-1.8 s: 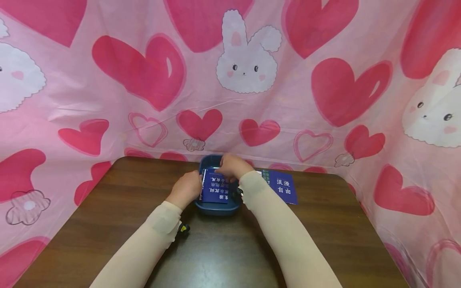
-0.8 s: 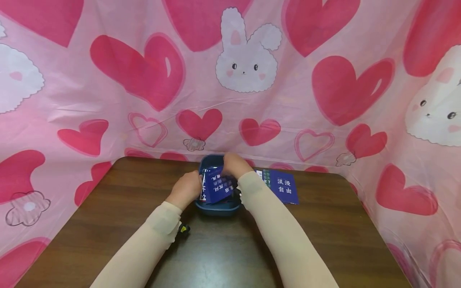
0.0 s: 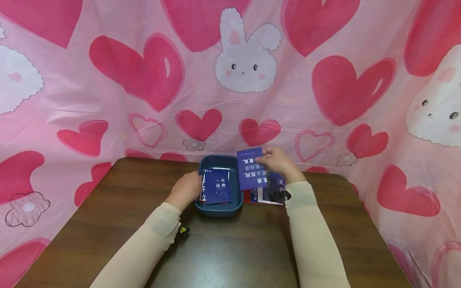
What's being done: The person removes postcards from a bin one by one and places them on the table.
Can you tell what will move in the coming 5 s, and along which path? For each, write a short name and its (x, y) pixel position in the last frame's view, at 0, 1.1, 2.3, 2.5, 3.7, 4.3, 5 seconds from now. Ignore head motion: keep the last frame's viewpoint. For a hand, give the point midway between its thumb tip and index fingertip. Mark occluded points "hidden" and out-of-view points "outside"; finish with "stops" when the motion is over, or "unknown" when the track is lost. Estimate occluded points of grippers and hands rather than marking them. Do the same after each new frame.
blue postcard with rows of white characters: (252, 169) (295, 180) (292, 189) (292, 189) (286, 189) stops
right hand: (257, 161) (302, 172) (298, 184) (298, 185) (269, 169) (224, 167) (216, 180)

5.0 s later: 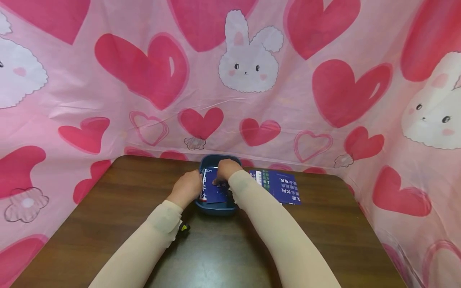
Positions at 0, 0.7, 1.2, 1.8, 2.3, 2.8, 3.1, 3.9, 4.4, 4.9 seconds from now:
blue postcard with four small characters: (218, 187) (226, 175) (243, 166) (279, 169) (298, 178) (292, 184) (290, 186) stops
right hand: (216, 179) (225, 164) (245, 156) (281, 160) (305, 168) (296, 177) (296, 181) (297, 184) (285, 170) (238, 164)

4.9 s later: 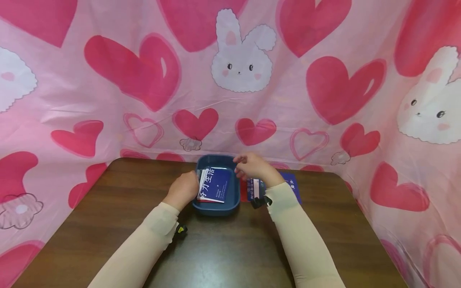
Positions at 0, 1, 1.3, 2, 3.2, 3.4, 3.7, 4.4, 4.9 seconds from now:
blue postcard with large white calligraphy: (215, 184) (213, 185) (212, 186) (215, 181) (273, 169) (284, 172) (292, 179) (291, 187) (290, 187)
right hand: (235, 165) (216, 177) (213, 178) (217, 166) (278, 157) (290, 161) (297, 170) (298, 179) (298, 184)

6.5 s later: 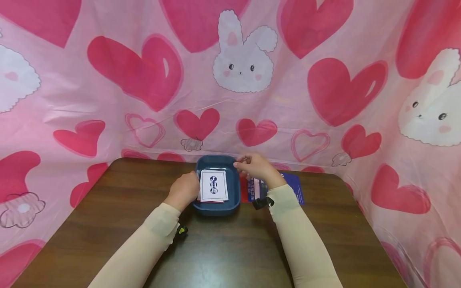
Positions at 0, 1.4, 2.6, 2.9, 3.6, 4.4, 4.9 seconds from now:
white postcard with blue border and circles: (214, 186) (215, 180) (273, 166) (286, 166) (297, 180) (295, 186) (293, 187)
right hand: (235, 165) (214, 169) (275, 155) (290, 156) (302, 172) (301, 186) (300, 186)

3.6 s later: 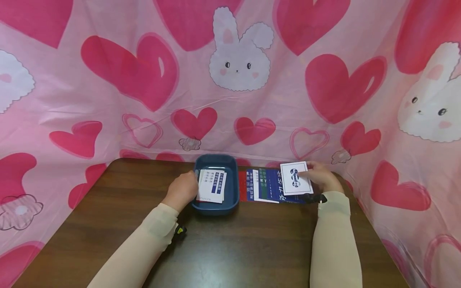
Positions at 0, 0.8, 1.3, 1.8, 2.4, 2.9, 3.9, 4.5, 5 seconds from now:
white postcard with blue border and circles: (296, 178) (293, 185) (292, 186) stops
white postcard with blue text stripes: (212, 186) (212, 186) (212, 186) (212, 186) (212, 186) (212, 186) (212, 182) (223, 170) (265, 162)
right hand: (301, 170) (300, 185) (299, 185) (296, 173) (233, 162) (210, 172) (216, 169) (225, 156) (270, 149)

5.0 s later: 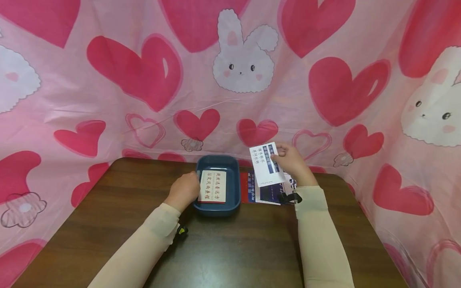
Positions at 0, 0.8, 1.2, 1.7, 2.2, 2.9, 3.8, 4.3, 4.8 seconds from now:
white postcard with blue text stripes: (267, 164) (302, 174) (308, 181) (299, 186) (297, 188) stops
right hand: (272, 151) (309, 164) (314, 172) (306, 181) (307, 186) (269, 169) (210, 170) (207, 181) (212, 176)

